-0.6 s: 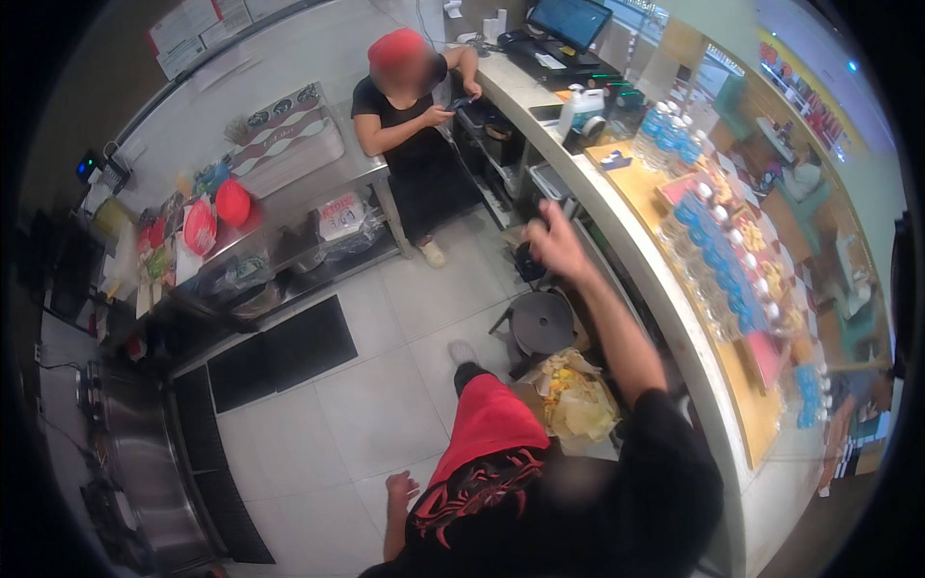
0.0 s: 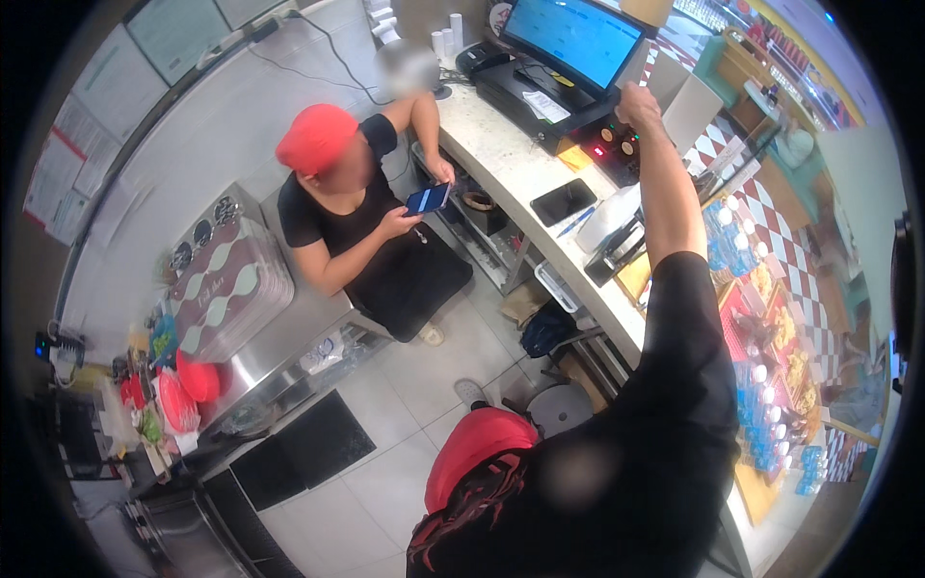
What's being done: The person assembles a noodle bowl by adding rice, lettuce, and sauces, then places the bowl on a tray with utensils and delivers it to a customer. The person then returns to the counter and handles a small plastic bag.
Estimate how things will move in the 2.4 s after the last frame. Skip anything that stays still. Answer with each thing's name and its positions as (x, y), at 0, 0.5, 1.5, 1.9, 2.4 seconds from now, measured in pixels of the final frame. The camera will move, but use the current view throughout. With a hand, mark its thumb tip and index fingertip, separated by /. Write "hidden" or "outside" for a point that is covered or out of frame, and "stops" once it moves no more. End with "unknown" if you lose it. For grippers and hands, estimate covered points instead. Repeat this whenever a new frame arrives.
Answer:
black restaurant pager: (624, 104) (647, 137) (622, 167) stops
left hand: (410, 474)/(413, 476) (400, 454)/(402, 457) (407, 509)/(411, 511) (343, 540)/(348, 541) (335, 539)/(338, 537)
right hand: (626, 103)/(627, 100) (624, 151)/(634, 140) (441, 229)/(444, 218) (244, 478)/(240, 467) (190, 486)/(191, 479)

